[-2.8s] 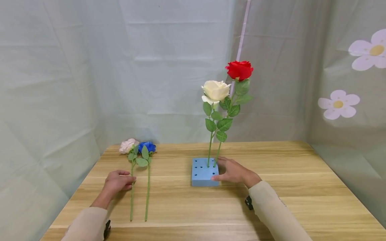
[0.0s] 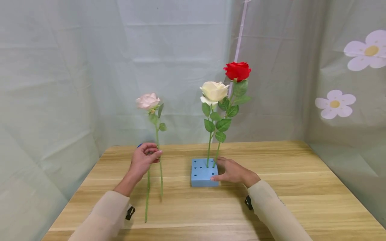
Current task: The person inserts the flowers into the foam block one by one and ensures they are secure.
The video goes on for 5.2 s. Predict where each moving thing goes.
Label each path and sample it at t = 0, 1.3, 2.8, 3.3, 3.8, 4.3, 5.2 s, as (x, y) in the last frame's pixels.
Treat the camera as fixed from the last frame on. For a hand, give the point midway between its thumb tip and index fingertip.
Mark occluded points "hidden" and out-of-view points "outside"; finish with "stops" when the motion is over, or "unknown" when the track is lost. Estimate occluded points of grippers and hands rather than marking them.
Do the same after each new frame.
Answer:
pale pink rose: (157, 133) (180, 120) (189, 117) (191, 117) (194, 118) (194, 120) (196, 121)
left hand: (152, 149) (176, 139) (187, 136) (189, 137) (191, 137) (191, 139) (193, 141)

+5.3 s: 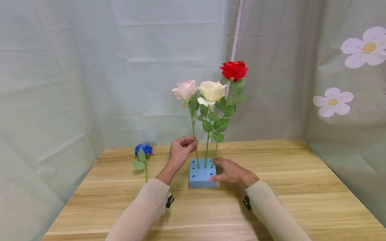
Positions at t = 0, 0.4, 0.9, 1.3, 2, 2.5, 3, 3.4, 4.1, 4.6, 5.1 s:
left hand: (190, 142) (191, 143) (191, 144) (191, 145) (192, 145) (191, 145) (189, 146) (180, 151) (162, 162) (155, 168) (152, 170)

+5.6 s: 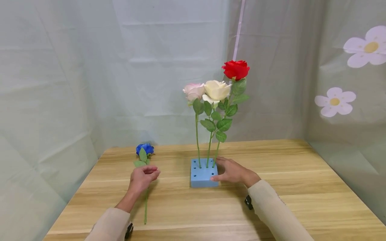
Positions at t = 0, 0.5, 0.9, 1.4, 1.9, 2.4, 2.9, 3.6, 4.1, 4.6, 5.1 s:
blue rose: (146, 162) (146, 162) (150, 170) (151, 171) (153, 167) (158, 157) (161, 150) (166, 143) (172, 136) (176, 130) (178, 126)
left hand: (151, 171) (145, 173) (141, 177) (141, 183) (143, 175) (147, 164) (151, 158) (158, 150) (166, 146) (171, 140) (175, 137)

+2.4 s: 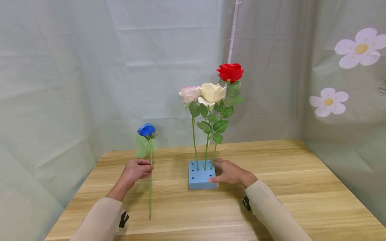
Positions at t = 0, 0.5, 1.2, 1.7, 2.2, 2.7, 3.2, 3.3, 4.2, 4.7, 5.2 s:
blue rose: (151, 158) (154, 151) (160, 143) (166, 136) (170, 131) (172, 127) (176, 127) (176, 127) (181, 130) (182, 132) hidden
left hand: (145, 167) (149, 161) (156, 153) (163, 148) (168, 142) (173, 140) (175, 140) (176, 140) (179, 146) (180, 147) unknown

